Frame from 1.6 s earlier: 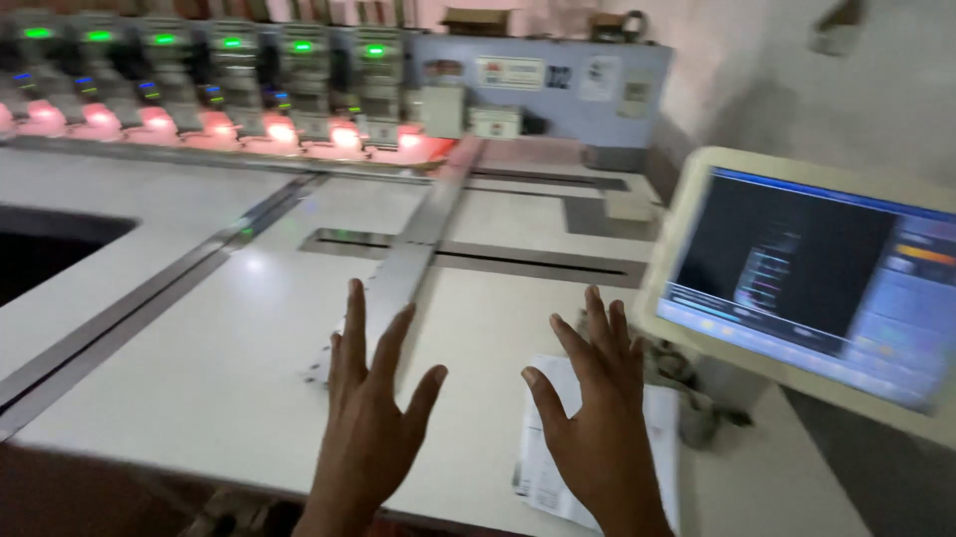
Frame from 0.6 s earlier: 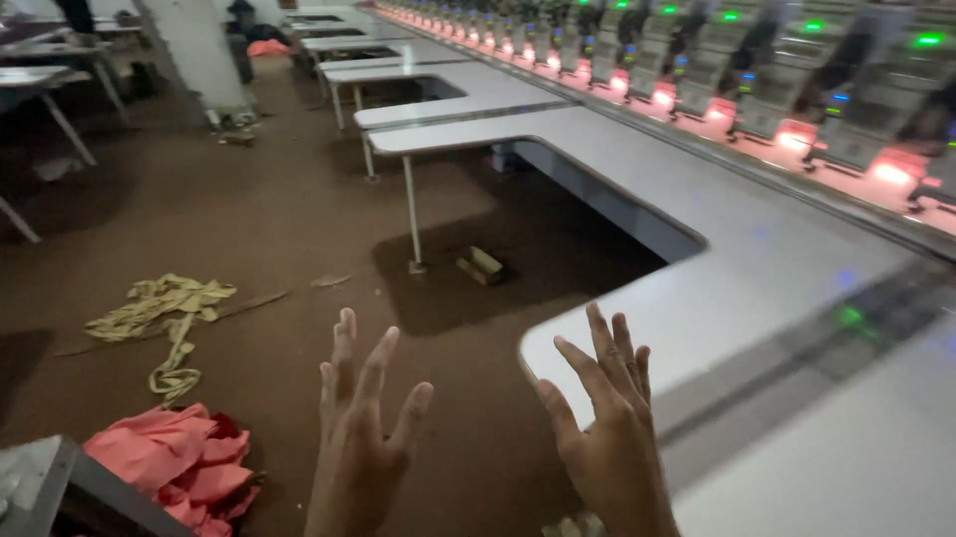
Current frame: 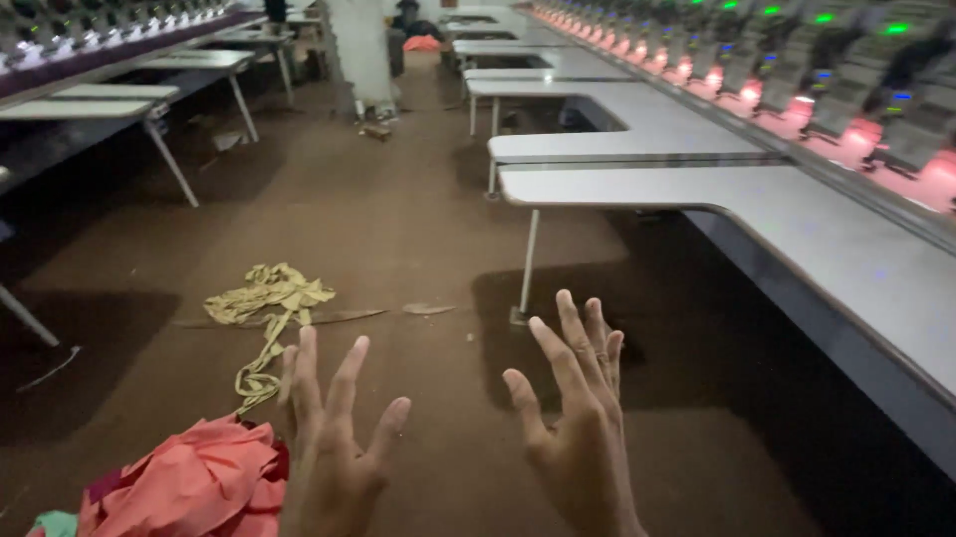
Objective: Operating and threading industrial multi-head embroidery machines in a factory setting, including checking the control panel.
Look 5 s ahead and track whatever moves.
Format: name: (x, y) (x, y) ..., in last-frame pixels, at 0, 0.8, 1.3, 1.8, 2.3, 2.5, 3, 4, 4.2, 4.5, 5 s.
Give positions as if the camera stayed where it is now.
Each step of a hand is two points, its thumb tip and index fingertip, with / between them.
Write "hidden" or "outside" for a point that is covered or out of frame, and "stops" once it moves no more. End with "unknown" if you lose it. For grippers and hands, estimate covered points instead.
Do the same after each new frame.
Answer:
left hand: (400, 407)/(362, 342) (390, 144)/(374, 118) (388, 98)/(375, 80) (389, 65)/(381, 50) (393, 47)/(384, 31) (395, 46)/(386, 33) (401, 28)/(396, 17) (420, 5)/outside (427, 12)/(426, 4) (435, 12)/(434, 3) (445, 9)/(444, 3)
right hand: (511, 379)/(531, 324) (431, 147)/(444, 116) (419, 99)/(423, 78) (411, 70)/(417, 55) (408, 47)/(415, 33) (405, 41)/(410, 29) (412, 29)/(417, 17) (429, 11)/(433, 3) (434, 9)/(438, 2) (444, 6)/outside (451, 7)/(455, 1)

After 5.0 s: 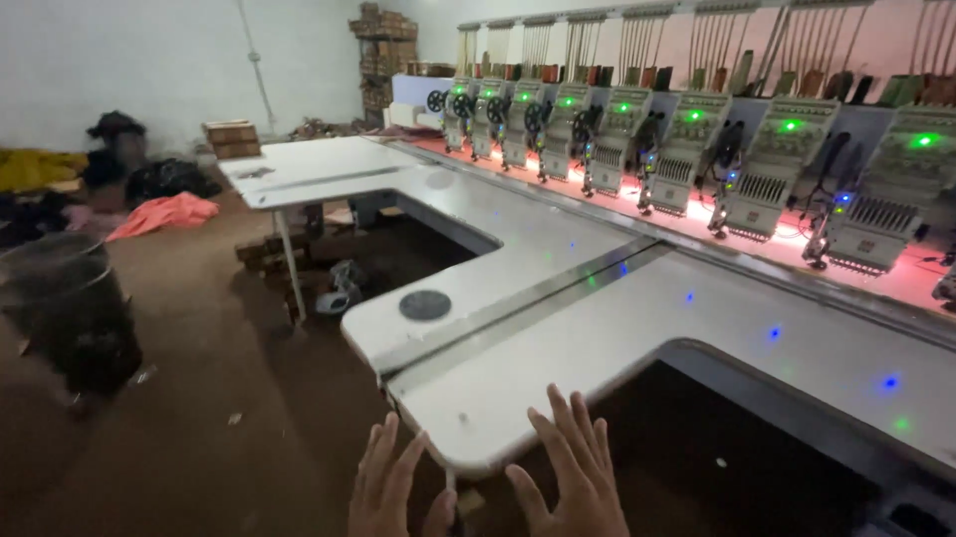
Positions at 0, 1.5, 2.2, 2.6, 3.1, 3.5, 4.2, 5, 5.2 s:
full black sequin reel: (424, 306) (424, 306) (424, 306) (427, 302) (445, 325) (491, 244) (552, 148) hidden hidden
empty black sequin reel: hidden (669, 138) (669, 138) (669, 138) (669, 138) (669, 138) (669, 138) (669, 138) (651, 125)
left hand: (451, 484)/(425, 435) (377, 321)/(380, 292) (374, 292)/(385, 268) (397, 286)/(411, 287) (429, 303)/(440, 312) (475, 245)/(482, 247) (537, 152)/(546, 151) (614, 244)/(619, 236) (648, 172)/(651, 179)
right hand: (511, 471)/(530, 411) (370, 319)/(404, 302) (383, 272)/(413, 263) (419, 302)/(443, 299) (440, 314)/(469, 324) (491, 219)/(495, 226) (540, 149)/(548, 155) (638, 155)/(646, 158) (654, 146)/(673, 150)

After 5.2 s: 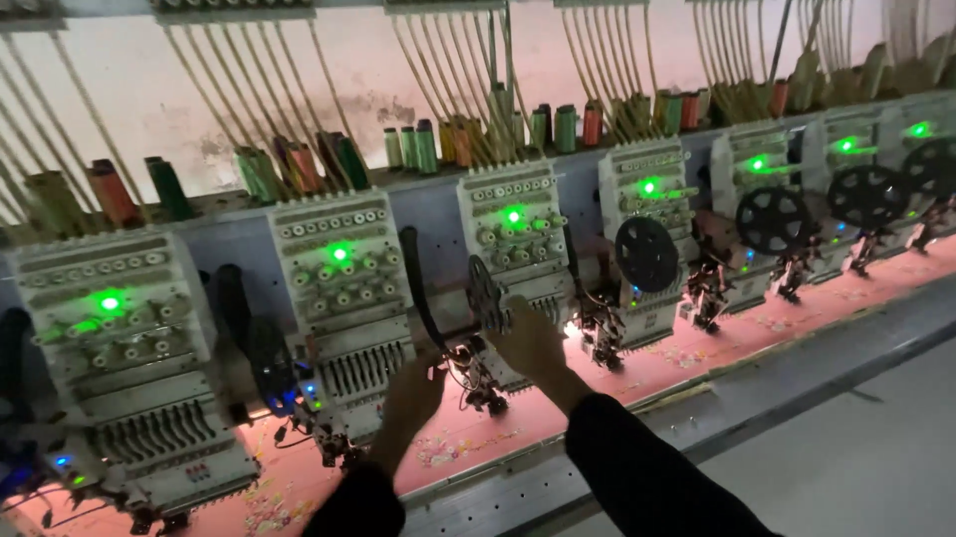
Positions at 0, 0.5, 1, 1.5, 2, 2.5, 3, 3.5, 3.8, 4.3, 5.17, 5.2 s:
full black sequin reel: hidden hidden hidden hidden outside outside outside outside outside (494, 455) (462, 413) (455, 402)
empty black sequin reel: (484, 295) (490, 291) (488, 295) (480, 299) (464, 394) outside outside outside outside hidden hidden hidden
left hand: (445, 362)/(446, 364) (478, 300)/(475, 299) (475, 298)/(470, 297) (451, 313)/(442, 306) (414, 437)/(420, 427) outside outside outside outside (462, 519)/(468, 505) (458, 421)/(464, 429) (453, 410)/(459, 418)
right hand: (483, 325)/(507, 308) (478, 324)/(486, 309) (478, 327)/(480, 311) (480, 330)/(486, 310) (500, 422)/(490, 406) outside outside outside outside (523, 422)/(519, 424) (487, 344)/(479, 343) (487, 332)/(480, 328)

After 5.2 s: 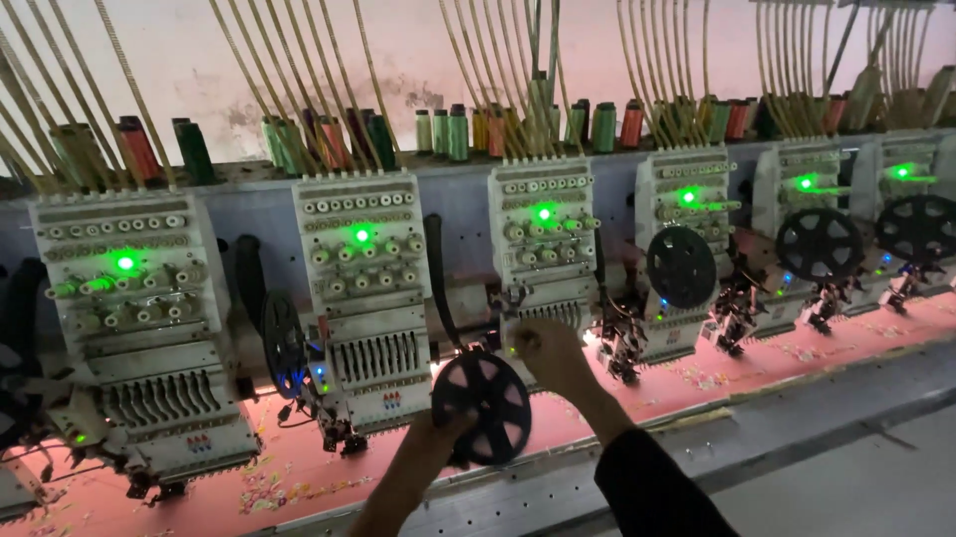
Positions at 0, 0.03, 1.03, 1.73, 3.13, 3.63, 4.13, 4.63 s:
full black sequin reel: (481, 406) (475, 394) (480, 297) (505, 291) stops
left hand: (477, 413)/(481, 422) (472, 401)/(476, 410) (488, 304)/(485, 321) (499, 273)/(502, 291) (500, 408)/(504, 408) (490, 404)/(491, 410) (478, 408)/(479, 409) (491, 415)/(491, 435)
right hand: (512, 338)/(505, 336) (514, 326)/(506, 321) (501, 296)/(497, 296) (505, 338)/(525, 296) (516, 421)/(509, 427) (507, 438)/(513, 450) (509, 431)/(512, 444) (504, 432)/(499, 435)

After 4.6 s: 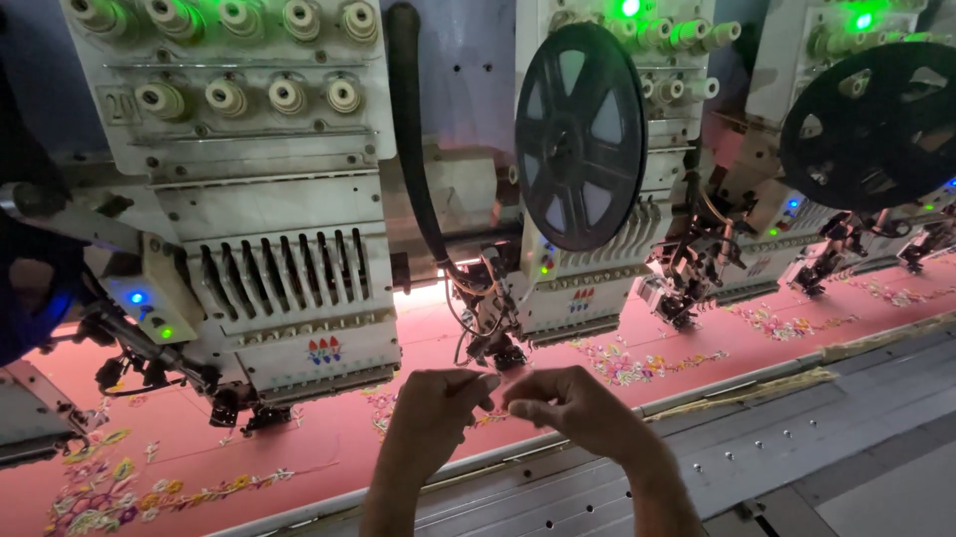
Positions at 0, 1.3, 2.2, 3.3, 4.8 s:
left hand: (494, 380)/(492, 412) (478, 378)/(486, 359) (484, 384)/(490, 368) (489, 379)/(493, 371) (467, 387)/(467, 399)
right hand: (512, 407)/(503, 409) (496, 372)/(493, 383) (500, 375)/(495, 388) (513, 380)/(507, 382) (498, 395)/(491, 398)

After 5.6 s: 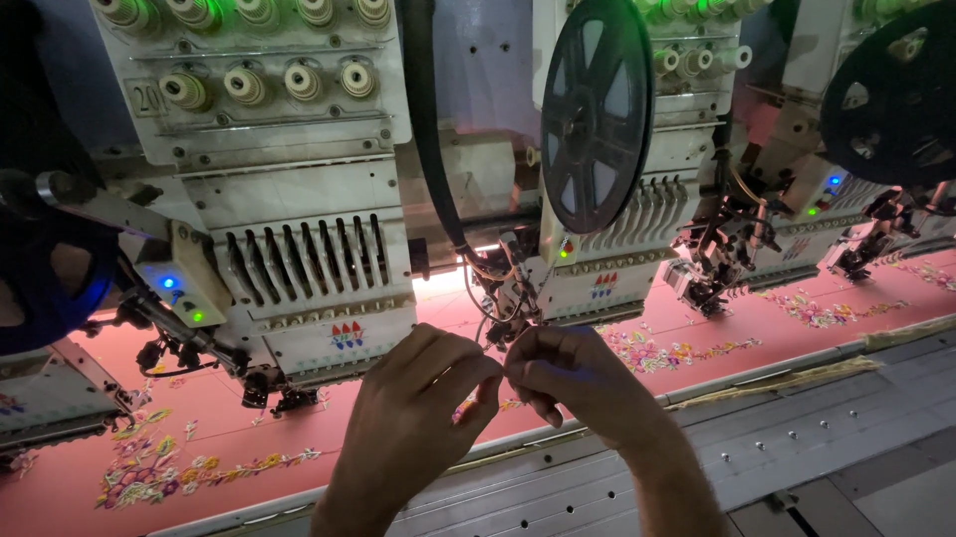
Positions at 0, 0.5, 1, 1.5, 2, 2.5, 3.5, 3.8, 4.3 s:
left hand: (489, 366)/(484, 381) (481, 362)/(480, 374) (489, 361)/(486, 373) (483, 368)/(482, 375) (480, 385)/(486, 391) (511, 446)/(520, 434) (449, 366)/(476, 378) (450, 413)/(466, 432) (530, 466)/(518, 423)
right hand: (522, 376)/(515, 383) (517, 370)/(512, 375) (517, 367)/(515, 374) (516, 374)/(503, 376) (500, 366)/(498, 370) (559, 379)/(552, 388) (528, 401)/(532, 408) (559, 351)/(551, 358) (541, 300)/(537, 297)

